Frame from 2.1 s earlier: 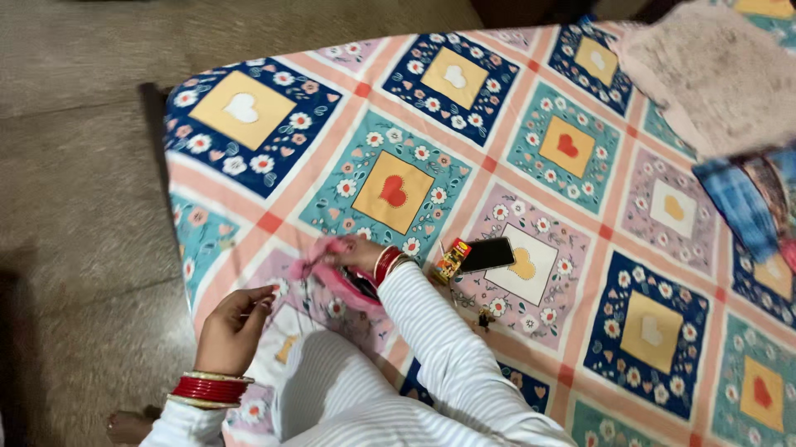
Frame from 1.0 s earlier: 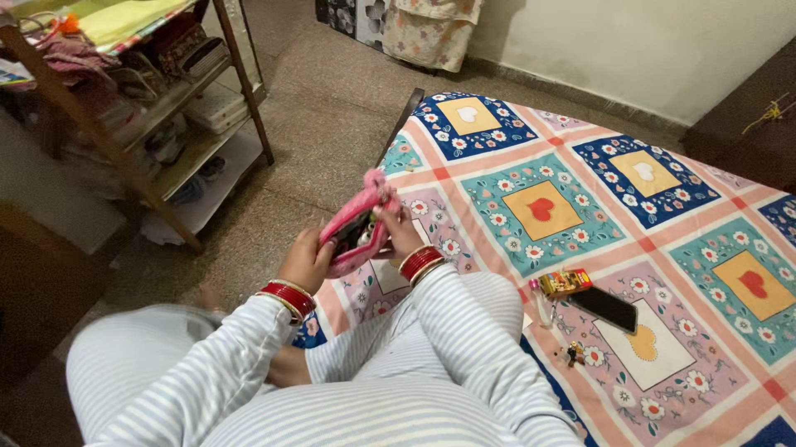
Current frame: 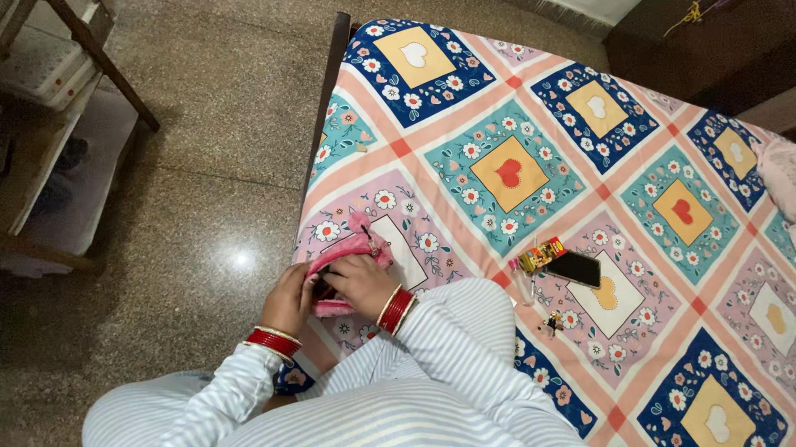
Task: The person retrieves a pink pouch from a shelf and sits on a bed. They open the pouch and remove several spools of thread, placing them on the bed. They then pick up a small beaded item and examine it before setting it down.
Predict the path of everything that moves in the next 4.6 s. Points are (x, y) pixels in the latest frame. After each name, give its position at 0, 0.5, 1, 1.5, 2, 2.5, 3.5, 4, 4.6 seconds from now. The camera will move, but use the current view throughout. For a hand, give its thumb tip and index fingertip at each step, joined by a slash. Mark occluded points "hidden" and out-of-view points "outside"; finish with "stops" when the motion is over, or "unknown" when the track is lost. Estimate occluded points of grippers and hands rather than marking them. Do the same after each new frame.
pink furry pouch: (341, 267) (334, 273) (350, 274) (350, 270) (355, 256) (358, 261) (358, 265) (361, 280) (373, 254)
red-handled scissors: hidden hidden (446, 231) (458, 242) stops
white thread spool: hidden hidden hidden hidden hidden (364, 280) (377, 263) (384, 254) (408, 231)
magenta thread spool: hidden hidden hidden hidden hidden hidden hidden (387, 265) (415, 238)
left hand: (312, 278)/(311, 263) (307, 275)/(305, 261) (323, 291)/(330, 270) (332, 306)/(335, 285) (340, 310)/(335, 273) (354, 301)/(344, 267) (348, 312)/(339, 274) (345, 316)/(339, 278) (353, 281)/(350, 243)
right hand: (340, 294)/(327, 277) (358, 258)/(363, 249) (376, 240)/(380, 222) (363, 277)/(359, 270) (336, 298)/(341, 291) (381, 270)/(379, 259) (354, 293)/(361, 272) (409, 243)/(396, 238) (421, 212)/(406, 212)

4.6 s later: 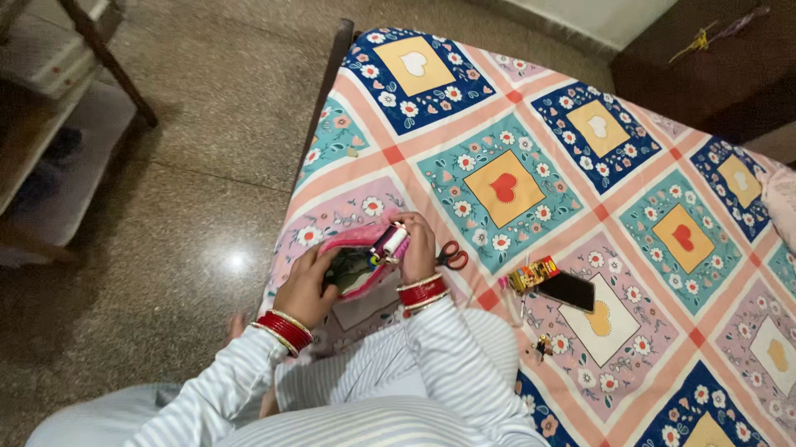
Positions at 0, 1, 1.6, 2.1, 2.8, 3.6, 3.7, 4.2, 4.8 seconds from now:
pink furry pouch: (356, 261) (359, 267) (347, 284) (343, 284) (343, 281) (344, 276) (343, 279) (354, 288) (346, 287)
white thread spool: (396, 240) (397, 251) (388, 268) (361, 275) (342, 293) (340, 291) hidden hidden hidden
magenta thread spool: (402, 247) (398, 262) (389, 278) (364, 285) hidden hidden hidden hidden hidden
left hand: (332, 287)/(333, 247) (342, 292)/(348, 254) (320, 291)/(327, 269) (319, 300)/(336, 275) (313, 300)/(334, 275) (330, 315)/(335, 275) (328, 314)/(334, 273) (327, 297)/(337, 285) (315, 303)/(327, 290)
right hand: (411, 220)/(395, 219) (417, 246)/(411, 242) (411, 264)/(406, 259) (381, 267)/(384, 259) (334, 307)/(354, 288) (351, 300)/(355, 287) (368, 287)/(375, 275) (379, 277)/(389, 265) (374, 275)/(386, 264)

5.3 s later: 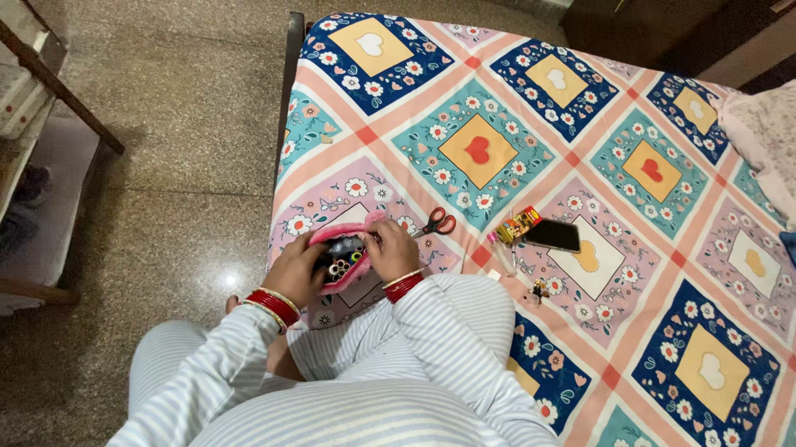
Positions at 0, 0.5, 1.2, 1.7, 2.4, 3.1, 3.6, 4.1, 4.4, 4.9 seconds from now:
left hand: (322, 271)/(324, 244) (331, 263)/(326, 259) (331, 265)/(318, 239) (326, 258)/(318, 237) (337, 278)/(315, 237) (327, 279)/(311, 241) (328, 279)/(331, 259) (327, 290)/(325, 264) (328, 287)/(321, 269) (308, 277)/(305, 262)
right hand: (361, 234)/(370, 232) (361, 236)/(370, 234) (356, 236)/(368, 234) (353, 230)/(370, 228) (353, 231)/(366, 226) (348, 250)/(355, 226) (357, 241)/(363, 225) (356, 242)/(360, 226) (356, 240)/(361, 227) (352, 236)/(359, 225)

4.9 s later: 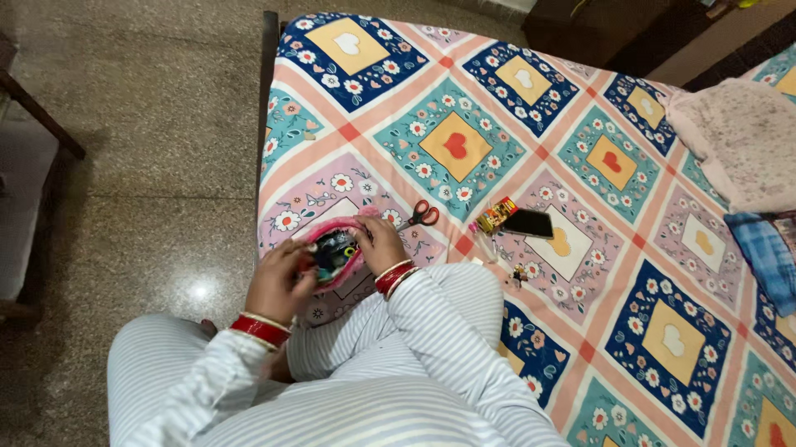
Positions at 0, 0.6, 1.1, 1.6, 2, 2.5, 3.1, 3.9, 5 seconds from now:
white thread spool: hidden hidden hidden hidden hidden hidden hidden (358, 232) (373, 198)
red thread spool: (306, 258) (267, 255) (300, 271) (309, 263) (315, 265) (295, 264) (286, 265) stops
teal thread spool: hidden hidden hidden hidden hidden hidden hidden (347, 239) (370, 209)
left hand: (310, 272)/(307, 257) (293, 249)/(296, 240) (313, 277)/(315, 263) (310, 274)/(303, 268) (310, 287)/(310, 264) (294, 283)/(287, 267) (289, 277)/(290, 269) (290, 274)/(299, 264) (294, 276)/(283, 253)
right hand: (352, 231)/(358, 219) (350, 241)/(357, 223) (347, 258)/(340, 248) (346, 264)/(346, 255) (339, 292)/(335, 267) (310, 288)/(314, 288) (313, 293)/(307, 293) (355, 240)/(344, 230) (382, 202)/(384, 188)

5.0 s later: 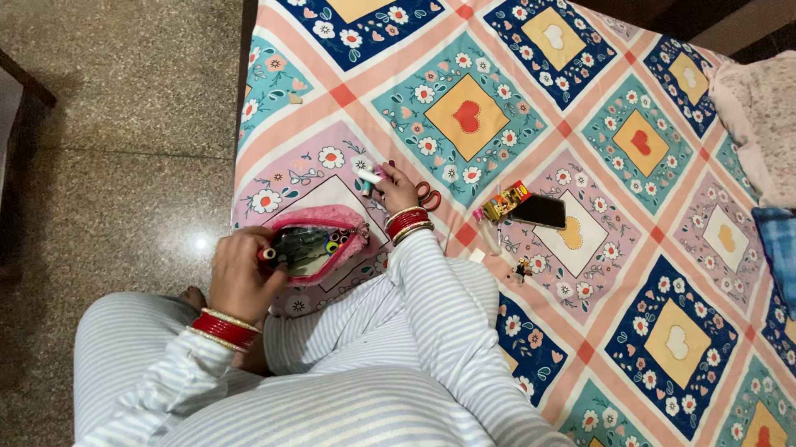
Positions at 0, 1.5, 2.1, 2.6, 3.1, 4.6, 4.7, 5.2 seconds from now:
pink furry pouch: (311, 245) (326, 302) stops
white thread spool: (369, 176) (356, 202) (356, 202) (355, 202) (353, 194) (387, 181) (389, 180) (367, 205)
red thread spool: (267, 256) (346, 219) (336, 219) stops
left hand: (278, 268)/(265, 243) (333, 221)/(331, 211) (316, 226)/(309, 210) (318, 230)/(316, 218) (333, 212)/(328, 190) (299, 158)/(300, 162) (285, 155)/(285, 160) (245, 137)/(251, 141)
right hand: (379, 181)/(382, 165) (392, 178)/(387, 173) (398, 182)/(397, 176) (354, 216)/(365, 207) (349, 204)/(356, 189) (404, 179)/(396, 180) (407, 178)/(398, 179) (379, 199)/(376, 194)

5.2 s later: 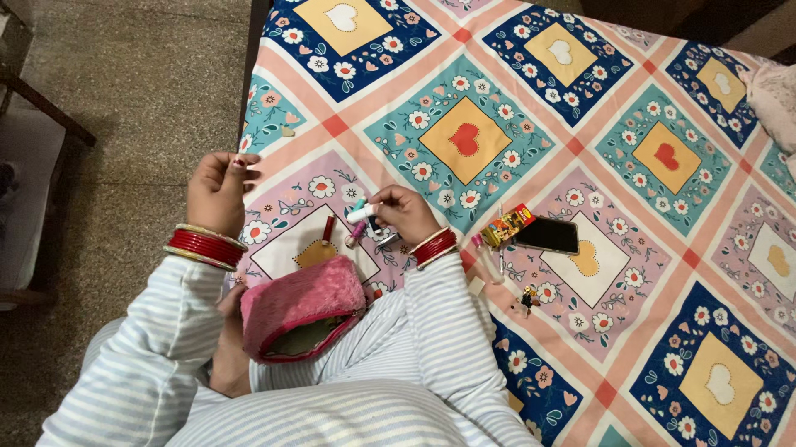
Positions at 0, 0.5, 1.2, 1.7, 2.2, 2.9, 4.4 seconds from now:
white thread spool: (362, 214) (368, 224) (376, 235) (382, 244) stops
left hand: (238, 155)/(245, 159) (319, 155)/(317, 160) (354, 255)/(346, 251) (315, 271)/(321, 269) (306, 290)/(305, 285) (309, 283)/(307, 277) (389, 289)/(387, 279)
right hand: (376, 208)/(373, 203) (371, 228)/(372, 220) (365, 213)/(355, 223) (405, 205)/(387, 216) (407, 205)/(391, 207) (405, 202)/(400, 195) (512, 297)/(521, 291)

